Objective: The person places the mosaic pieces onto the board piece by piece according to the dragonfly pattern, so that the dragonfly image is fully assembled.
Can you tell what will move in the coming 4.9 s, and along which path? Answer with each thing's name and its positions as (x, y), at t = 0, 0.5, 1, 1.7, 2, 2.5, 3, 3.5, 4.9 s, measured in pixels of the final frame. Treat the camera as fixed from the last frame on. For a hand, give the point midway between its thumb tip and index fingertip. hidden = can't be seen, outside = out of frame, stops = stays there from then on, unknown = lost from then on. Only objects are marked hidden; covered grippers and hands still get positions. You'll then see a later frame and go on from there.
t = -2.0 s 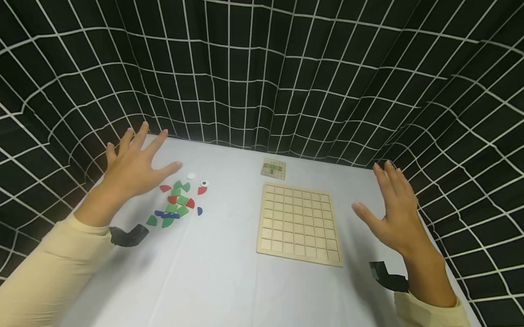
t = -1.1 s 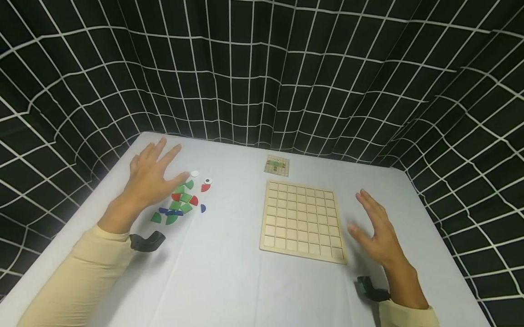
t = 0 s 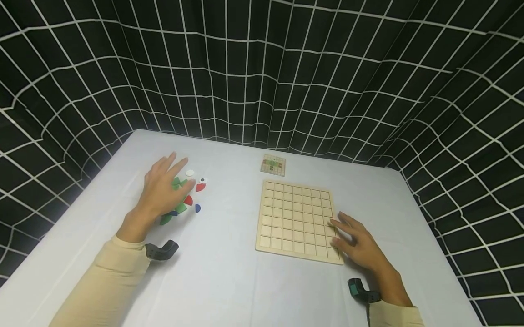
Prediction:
white round eye piece: (202, 180) (202, 180) (202, 180) (202, 180) (202, 180) (202, 181) (205, 182) (221, 177) (285, 188)
left hand: (194, 169) (196, 173) (198, 176) (207, 177) (209, 178) (208, 180) (210, 180) (226, 179) (293, 189)

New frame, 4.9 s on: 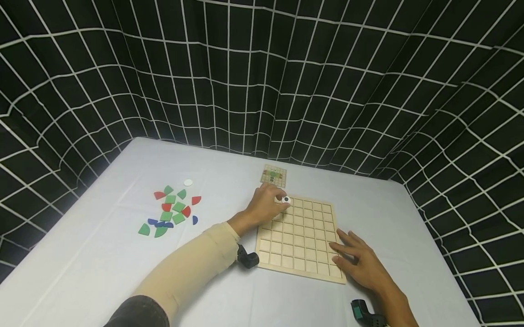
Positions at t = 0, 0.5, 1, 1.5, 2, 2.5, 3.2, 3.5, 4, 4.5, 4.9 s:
white round eye piece: (187, 182) (187, 182) (187, 182) (187, 182) (187, 182) (187, 182) (187, 182) (187, 182) (191, 185) (197, 191) (197, 191)
left hand: (293, 201) (296, 208) (296, 208) (296, 207) (269, 181) (218, 166) (195, 176) (193, 180) (196, 184) (198, 183) (200, 186)

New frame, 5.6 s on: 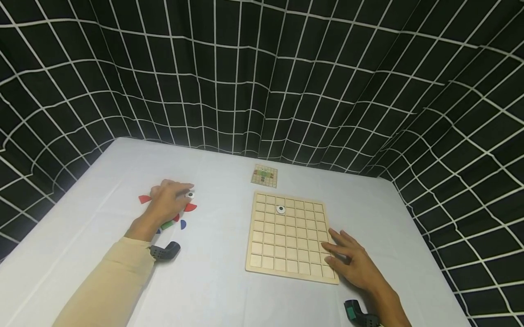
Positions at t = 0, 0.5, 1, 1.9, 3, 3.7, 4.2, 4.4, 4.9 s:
white round eye piece: (190, 193) (189, 194) (195, 188) (239, 186) (286, 206) (291, 210) stops
left hand: (195, 192) (197, 191) (202, 184) (247, 184) (297, 204) (301, 209) (301, 207) (299, 205) (269, 196)

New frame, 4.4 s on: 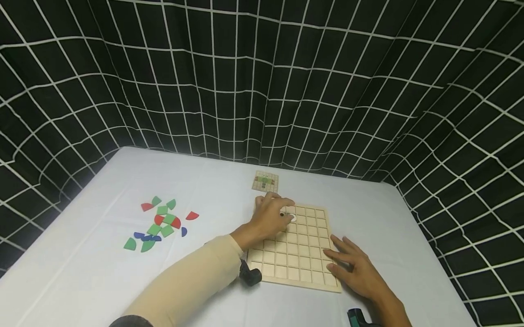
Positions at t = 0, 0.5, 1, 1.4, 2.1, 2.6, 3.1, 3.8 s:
green quarter-circle piece: (171, 204) (171, 204) (171, 204) (171, 204) (171, 204) (174, 204) (180, 206) (191, 200)
left hand: (299, 210) (268, 201) (231, 197) (201, 193) (169, 196) (176, 203) (181, 204) (191, 200)

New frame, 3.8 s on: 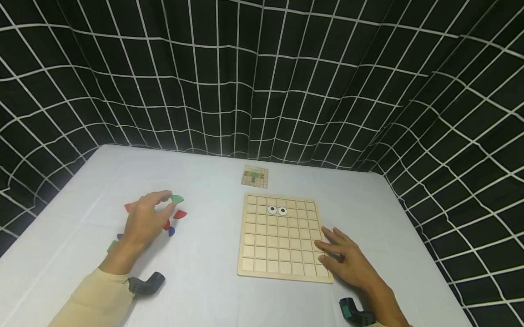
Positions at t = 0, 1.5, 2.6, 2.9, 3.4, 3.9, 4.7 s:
green quarter-circle piece: (177, 199) (270, 208) (281, 221) stops
left hand: (177, 199) (274, 207) (286, 219) (286, 220) (283, 215) (255, 201) (160, 179)

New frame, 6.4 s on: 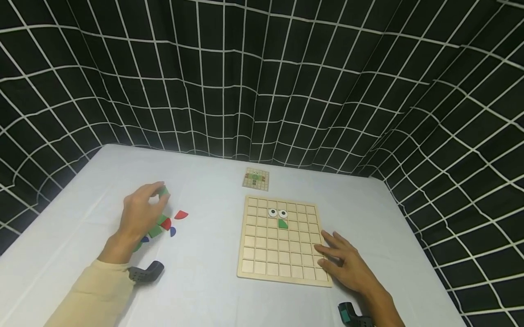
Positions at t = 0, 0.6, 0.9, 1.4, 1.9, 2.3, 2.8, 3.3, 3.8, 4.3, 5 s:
green quarter-circle piece: (164, 193) (213, 202) (238, 208) (263, 216) (270, 220) stops
left hand: (169, 190) (222, 202) (249, 208) (273, 215) (282, 219) (284, 221) (281, 220) (263, 216) (214, 215) (182, 222) (131, 230)

